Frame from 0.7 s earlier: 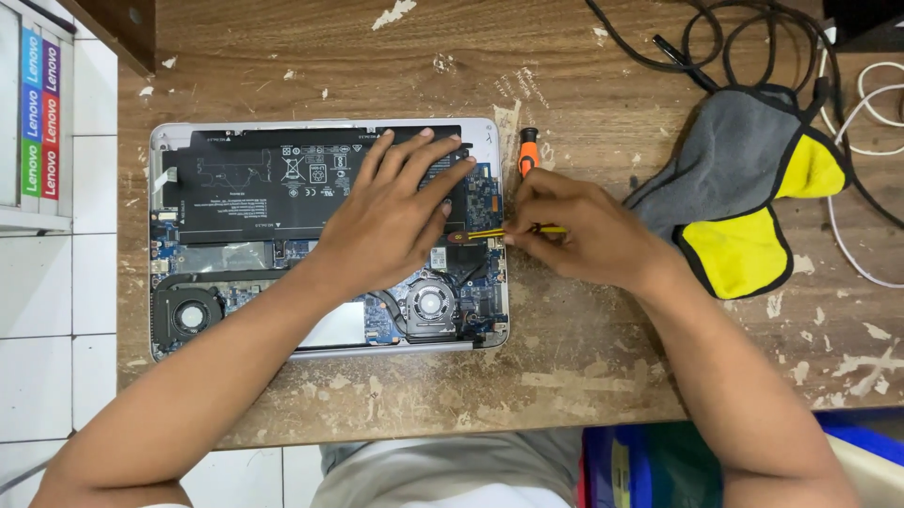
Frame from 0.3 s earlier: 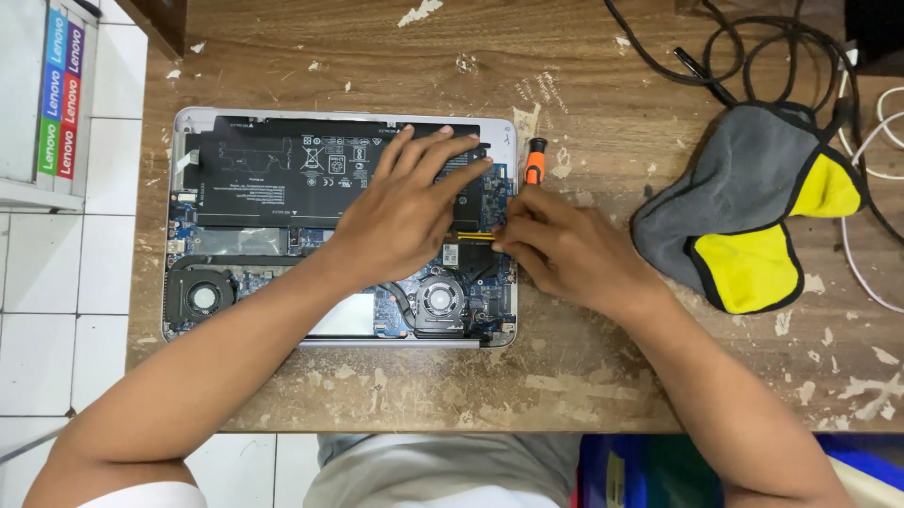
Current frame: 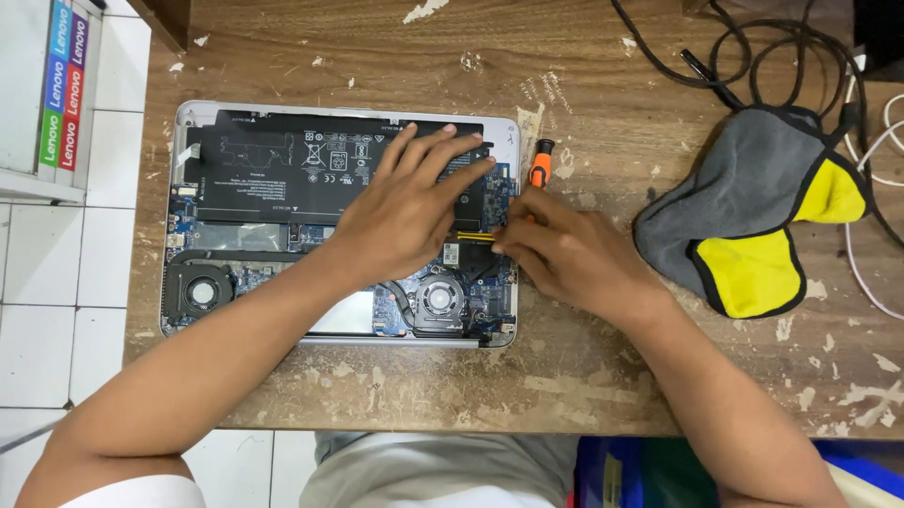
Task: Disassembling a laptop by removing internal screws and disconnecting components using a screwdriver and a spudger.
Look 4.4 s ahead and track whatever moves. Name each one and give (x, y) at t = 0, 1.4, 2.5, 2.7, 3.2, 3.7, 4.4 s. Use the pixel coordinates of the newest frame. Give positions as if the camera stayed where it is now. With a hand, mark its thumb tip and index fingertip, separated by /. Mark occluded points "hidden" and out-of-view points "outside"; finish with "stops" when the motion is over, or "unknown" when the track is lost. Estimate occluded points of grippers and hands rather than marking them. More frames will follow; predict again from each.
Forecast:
small yellow-handled brush: (494, 237) (536, 242) (513, 239) (529, 244) (534, 251) (523, 256) (520, 260)
silver laptop with exposed internals: (342, 226) (343, 224) (331, 205) stops
left hand: (444, 211)/(490, 163) (448, 210)/(491, 163) (454, 184)/(474, 134) (464, 197)/(473, 136) (476, 230)/(476, 133) stops
right hand: (502, 246)/(506, 243) (540, 256)/(539, 253) (520, 253)/(522, 250) (531, 257)/(533, 255) (533, 260)/(539, 260) (528, 266)/(525, 265) (522, 272)/(526, 270)

